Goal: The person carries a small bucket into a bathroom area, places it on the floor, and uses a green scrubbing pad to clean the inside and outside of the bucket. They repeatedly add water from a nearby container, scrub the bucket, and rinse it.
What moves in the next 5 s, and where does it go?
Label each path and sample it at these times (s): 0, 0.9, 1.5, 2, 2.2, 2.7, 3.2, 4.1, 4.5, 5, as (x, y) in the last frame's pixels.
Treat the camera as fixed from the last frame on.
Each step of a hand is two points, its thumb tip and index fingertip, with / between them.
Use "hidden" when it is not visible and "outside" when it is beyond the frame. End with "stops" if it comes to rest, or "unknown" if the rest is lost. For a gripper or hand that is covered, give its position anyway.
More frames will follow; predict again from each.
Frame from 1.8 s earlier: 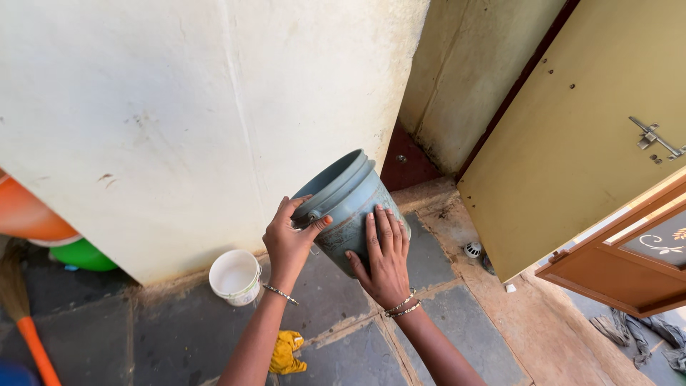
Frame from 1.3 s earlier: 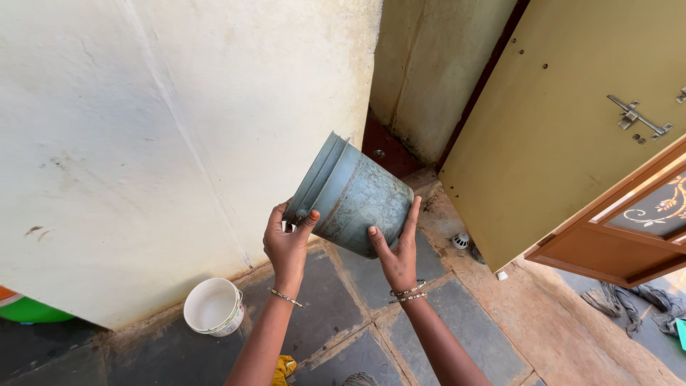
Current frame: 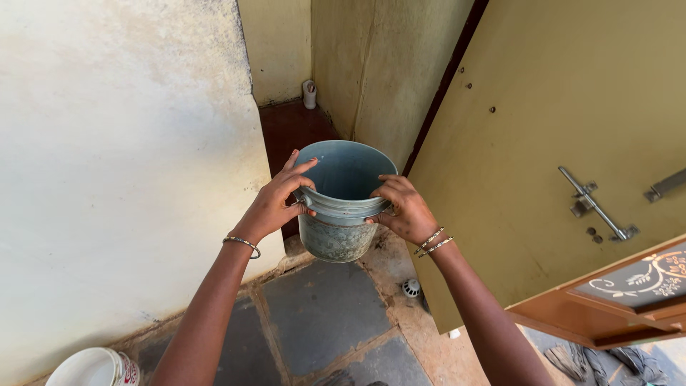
small grey-blue bucket: (341, 199) (360, 104) (329, 59) (261, 29) (237, 24) (181, 20) (157, 12) (133, 15) (99, 25) (91, 31)
left hand: (311, 212)/(312, 194) (354, 139)/(343, 97) (322, 99)/(318, 84) (262, 74)/(257, 62) (238, 69)/(232, 57) (191, 68)/(183, 56) (175, 51)/(151, 29) (114, 44)/(85, 53) (87, 45)/(56, 63) (94, 23)/(42, 32)
right hand: (367, 225)/(373, 199) (364, 139)/(368, 119) (350, 96)/(345, 76) (300, 64)/(289, 43) (280, 47)/(264, 21) (230, 35)/(219, 5) (205, 25)/outside (180, 18)/outside (149, 26)/(131, 5) (132, 24)/(117, 10)

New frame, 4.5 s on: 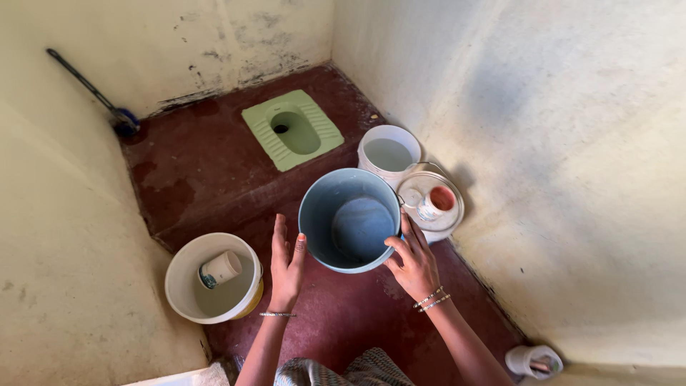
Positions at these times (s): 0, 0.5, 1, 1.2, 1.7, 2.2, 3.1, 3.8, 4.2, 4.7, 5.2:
small grey-blue bucket: (349, 220) (349, 205) (361, 205) (354, 207) (300, 241) (283, 250) (305, 275) (311, 282) (314, 285) stops
left hand: (302, 238)/(278, 216) (344, 220)/(294, 199) (365, 248)/(364, 226) (347, 250)/(351, 243) (300, 290)/(304, 281) (289, 293)/(289, 283) (315, 304)/(315, 298) (319, 308)/(320, 302) (322, 308)/(323, 302) (348, 298)/(339, 287) (359, 288)/(354, 277)
right hand: (385, 258)/(390, 241) (392, 226)/(391, 215) (405, 218)/(402, 204) (396, 224)/(393, 206) (344, 260)/(335, 236) (327, 263)/(312, 233) (335, 280)/(324, 259) (336, 285)/(329, 274) (338, 287)/(331, 276) (353, 276)/(351, 259) (372, 275)/(363, 268)

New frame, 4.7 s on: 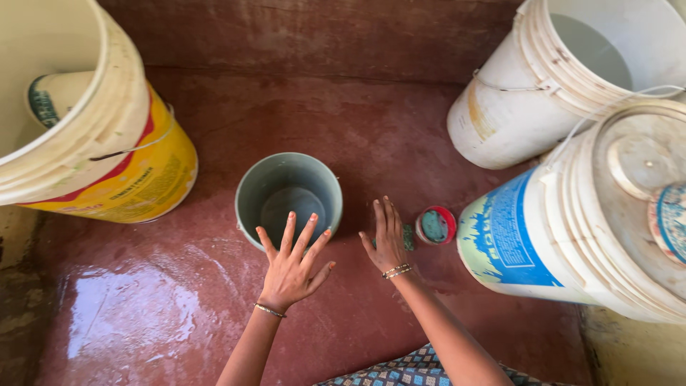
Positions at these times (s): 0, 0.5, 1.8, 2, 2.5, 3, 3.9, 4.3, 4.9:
green scrubbing pad: (407, 237) (384, 235) (381, 266) (377, 264) (382, 261) (423, 224) (396, 245) stops
small red soap tub: (435, 225) (435, 225) (435, 225) (435, 225) (435, 225) (430, 222) (393, 246) stops
left hand: (332, 263)/(328, 230) (364, 258)/(368, 232) (362, 276)/(365, 260) (359, 274)/(362, 256) (363, 269)/(366, 253) (373, 271)/(376, 255) (369, 269)/(373, 253) (366, 271)/(370, 255) (363, 272)/(368, 256)
right hand: (362, 232)/(379, 200) (391, 250)/(384, 230) (385, 262)/(388, 247) (379, 267)/(373, 255) (393, 268)/(383, 259) (424, 228)/(422, 217) (402, 240)/(401, 233) (403, 245)/(395, 236) (402, 247)/(397, 240)

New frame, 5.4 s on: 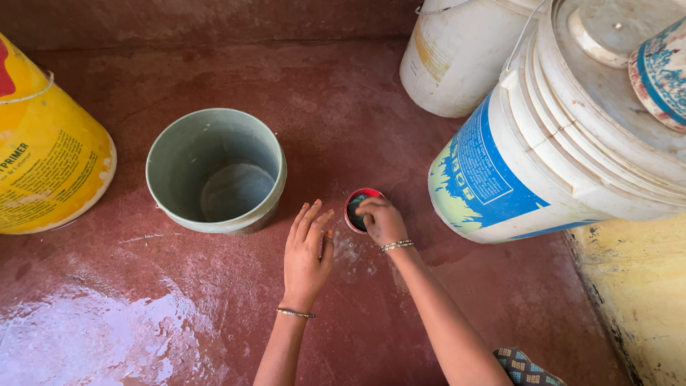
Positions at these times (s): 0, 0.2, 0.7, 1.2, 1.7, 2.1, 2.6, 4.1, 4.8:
green scrubbing pad: (360, 208) (360, 208) (358, 209) (361, 209) (363, 211) (347, 218) (323, 242) (310, 264) (310, 264)
small white printed can with red interior: (660, 77) (660, 77) (660, 77) (660, 77) (660, 77) (660, 77) hidden outside outside
left hand: (327, 234)/(329, 213) (328, 234)/(330, 213) (328, 234)/(331, 213) (326, 232)/(330, 212) (318, 237)/(329, 215) (274, 238)/(281, 214) (260, 233)/(263, 213) (415, 229)/(416, 170) (471, 74)/(493, 7)
right hand: (366, 215)/(359, 211) (362, 222)/(357, 205) (359, 215)/(356, 207) (368, 208)/(363, 201) (370, 211)/(367, 207) (352, 213)/(353, 204) (338, 226)/(333, 224) outside outside

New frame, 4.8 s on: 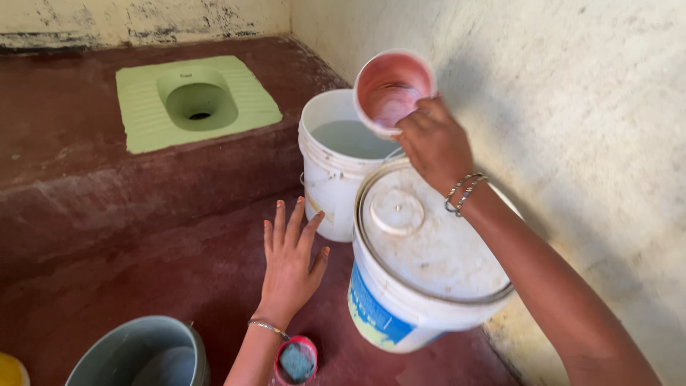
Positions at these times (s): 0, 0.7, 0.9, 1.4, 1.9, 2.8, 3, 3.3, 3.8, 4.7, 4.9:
small white printed can with red interior: (394, 94) (361, 138) (350, 148) (360, 157) (359, 127) (271, 236) (260, 282) (254, 334) (236, 369) outside outside
left hand: (324, 250)/(320, 212) (335, 187)/(336, 148) (328, 192)/(334, 148) (321, 198)/(333, 152) (321, 198)/(336, 152) (233, 296)/(215, 261) (204, 319)/(179, 288) (149, 357)/(107, 336) (135, 375)/(75, 375) outside/(68, 381) outside
right hand: (399, 136)/(401, 129) (376, 143)/(371, 146) (361, 156)/(361, 158) (351, 171)/(347, 172) (360, 129)/(361, 120) (280, 239)/(274, 223) (267, 287)/(259, 272) (264, 339)/(255, 323) (246, 377)/(239, 360) outside outside/(176, 375)

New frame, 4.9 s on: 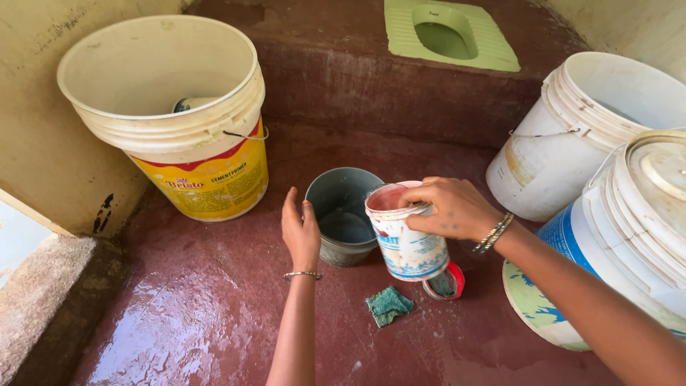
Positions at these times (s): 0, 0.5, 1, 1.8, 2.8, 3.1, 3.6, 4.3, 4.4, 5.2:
small grey-blue bucket: (343, 216) (343, 216) (343, 216) (343, 216) (343, 248) (345, 240) (339, 222) (336, 208) (336, 208) (348, 227)
small white printed can with red interior: (407, 231) (400, 231) (429, 225) (414, 215) stops
left hand: (306, 202)/(292, 188) (319, 218)/(298, 198) (324, 219)/(301, 201) (327, 220)/(297, 202) (297, 215)/(286, 231) (294, 212)/(287, 232) (280, 227)/(298, 234) (282, 235)/(301, 235) (282, 233)/(299, 238) (314, 227)/(289, 216)
right hand: (411, 224)/(404, 210) (399, 218)/(389, 204) (427, 212)/(425, 201) (414, 216)/(419, 208) (385, 236)/(387, 248) (388, 226)/(385, 229) (365, 229)/(371, 196) (358, 244)/(351, 217) (358, 246)/(353, 219) (374, 226)/(382, 202)

